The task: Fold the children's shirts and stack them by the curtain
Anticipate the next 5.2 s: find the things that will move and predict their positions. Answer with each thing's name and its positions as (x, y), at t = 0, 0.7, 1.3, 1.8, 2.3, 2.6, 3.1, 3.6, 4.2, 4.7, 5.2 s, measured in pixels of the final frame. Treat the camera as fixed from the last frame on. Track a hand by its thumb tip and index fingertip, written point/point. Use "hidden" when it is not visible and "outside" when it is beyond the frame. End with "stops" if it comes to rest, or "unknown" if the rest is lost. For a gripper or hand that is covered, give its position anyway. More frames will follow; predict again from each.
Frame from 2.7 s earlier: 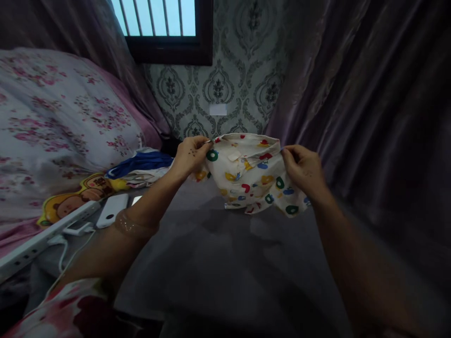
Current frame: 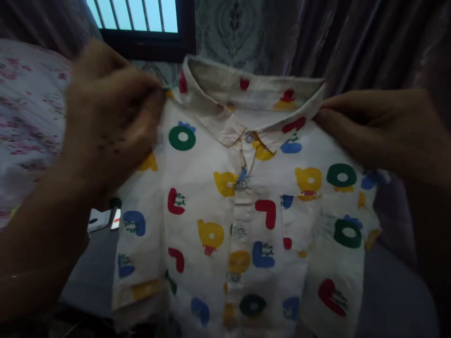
white children's shirt with colorful letter print: (241, 221) (227, 241) (227, 221) (226, 221) (224, 225) (225, 222) (227, 223) (227, 225) (228, 218) stops
left hand: (174, 110)/(176, 108) (209, 191)/(210, 192) (210, 181)/(211, 182) (197, 183)/(193, 186) unknown
right hand: (320, 117)/(302, 116) (255, 196)/(250, 195) (248, 184)/(245, 184) (264, 188)/(267, 193) (269, 189)/(270, 190) (273, 194)/(272, 194) (244, 187)/(245, 185) (237, 187)/(239, 183) (241, 201)/(243, 193) (260, 219)/(259, 214) (267, 226)/(268, 228)

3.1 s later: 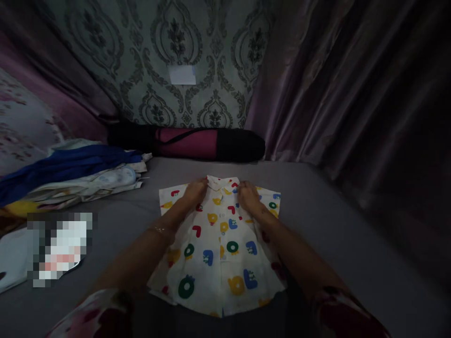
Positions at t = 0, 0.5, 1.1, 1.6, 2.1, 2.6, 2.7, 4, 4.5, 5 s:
white children's shirt with colorful letter print: (221, 239) (220, 240) (220, 235) (220, 238) (220, 238) (219, 238) (219, 238) (215, 231) (216, 228) (222, 241)
left hand: (205, 186)/(207, 184) (212, 190)/(209, 182) (195, 213)/(194, 199) (168, 248)/(162, 236) (168, 250)/(163, 253) (160, 257)/(163, 254) (169, 250)/(168, 251) (287, 209)/(276, 201) (275, 195)/(273, 195) (241, 182)/(242, 182)
right hand: (241, 190)/(242, 185) (232, 189)/(234, 182) (238, 211)/(240, 198) (264, 241)/(262, 230) (274, 251)/(274, 250) (278, 260)/(273, 256) (272, 255)/(268, 253) (270, 259)/(272, 269) (273, 268)/(272, 272) (265, 279)/(260, 272)

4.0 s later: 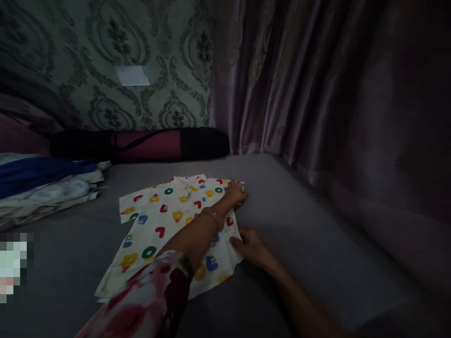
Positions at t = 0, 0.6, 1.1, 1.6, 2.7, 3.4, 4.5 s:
white children's shirt with colorful letter print: (180, 225) (179, 222) (184, 233) (182, 236) (168, 231) (170, 231) (175, 229)
left hand: (248, 193)/(240, 189) (238, 184)/(237, 184) (203, 176)/(204, 175) (192, 188)/(188, 177) (217, 274)/(226, 250) (202, 254)/(207, 241) (174, 235)/(181, 226)
right hand: (230, 239)/(233, 248) (230, 246)/(231, 249) (222, 256)/(217, 251) (212, 257)/(210, 261) (190, 189)/(199, 180) (184, 190)/(188, 183) (201, 211)/(207, 199)

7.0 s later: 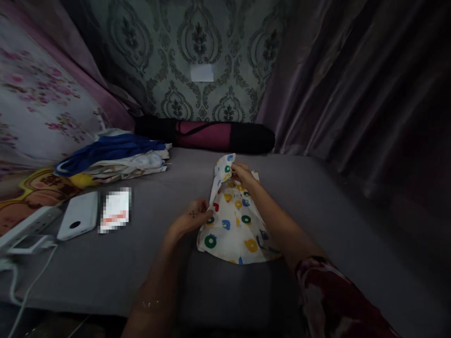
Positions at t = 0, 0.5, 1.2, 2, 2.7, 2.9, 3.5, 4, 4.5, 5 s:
white children's shirt with colorful letter print: (235, 214) (238, 216) (237, 213) (237, 214) (239, 214) (238, 215) (237, 210) (240, 213) (240, 212) (239, 199)
left hand: (214, 212)/(208, 212) (223, 214)/(223, 211) (230, 250)/(228, 212) (231, 231)/(226, 208) (228, 229)/(224, 209) (224, 220)/(224, 208) (232, 222)/(225, 207) (221, 259)/(225, 239) (206, 242)/(218, 233) (213, 214)/(209, 221)
right hand: (229, 168)/(228, 169) (237, 177)/(234, 173) (217, 175)/(217, 169) (217, 177)/(220, 169) (231, 175)/(235, 169) (239, 176)/(244, 170) (245, 213)/(250, 200) (267, 269)/(257, 242) (280, 253)/(264, 235) (270, 219)/(265, 218)

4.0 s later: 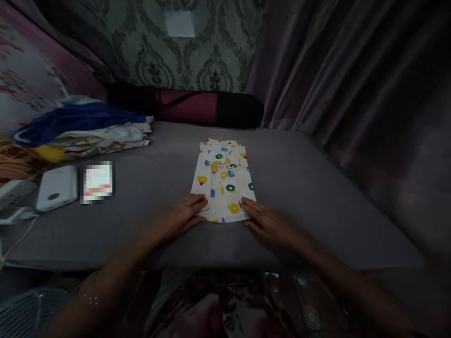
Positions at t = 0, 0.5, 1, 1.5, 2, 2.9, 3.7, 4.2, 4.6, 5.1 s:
white children's shirt with colorful letter print: (223, 180) (224, 180) (224, 169) stops
left hand: (205, 218)/(210, 203) (192, 206)/(204, 198) (198, 183)/(195, 190) (205, 183)/(208, 178) (211, 191)/(217, 180) (222, 183)/(220, 172) (224, 173)/(220, 164) (220, 174)/(214, 165) stops
right hand: (246, 224)/(239, 204) (259, 212)/(246, 199) (253, 186)/(249, 186) (242, 188)/(236, 178) (237, 196)/(228, 185) (229, 182)/(226, 171) (227, 172)/(228, 163) (217, 159)/(217, 153) (216, 157)/(217, 151) (223, 157)/(224, 151)

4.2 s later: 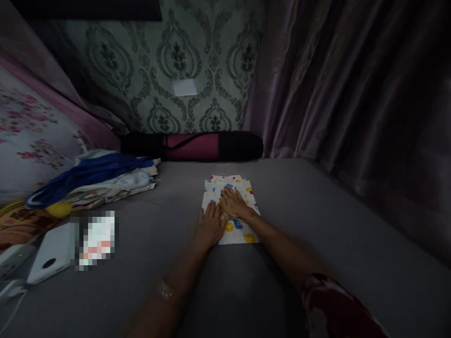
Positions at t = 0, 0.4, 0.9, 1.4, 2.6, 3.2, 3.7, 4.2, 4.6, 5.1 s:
white children's shirt with colorful letter print: (229, 208) (230, 209) (231, 208) (228, 208) (230, 208) (231, 209) (235, 229) (232, 213) (231, 206) (231, 205)
left hand: (227, 216)/(219, 205) (229, 218)/(219, 205) (227, 217)/(219, 205) (226, 218)/(219, 205) (222, 241)/(226, 237) (195, 237)/(213, 225) (188, 266)/(205, 251) (204, 209)/(206, 209) (206, 197)/(208, 197) (209, 195)/(208, 195)
right hand: (222, 199)/(222, 191) (221, 197)/(222, 189) (228, 197)/(229, 188) (234, 222)/(233, 208) (260, 236)/(247, 223) (268, 234)/(251, 225) (284, 264)/(262, 253) (257, 207)/(254, 207) (251, 195)/(250, 196) (251, 193)/(251, 194)

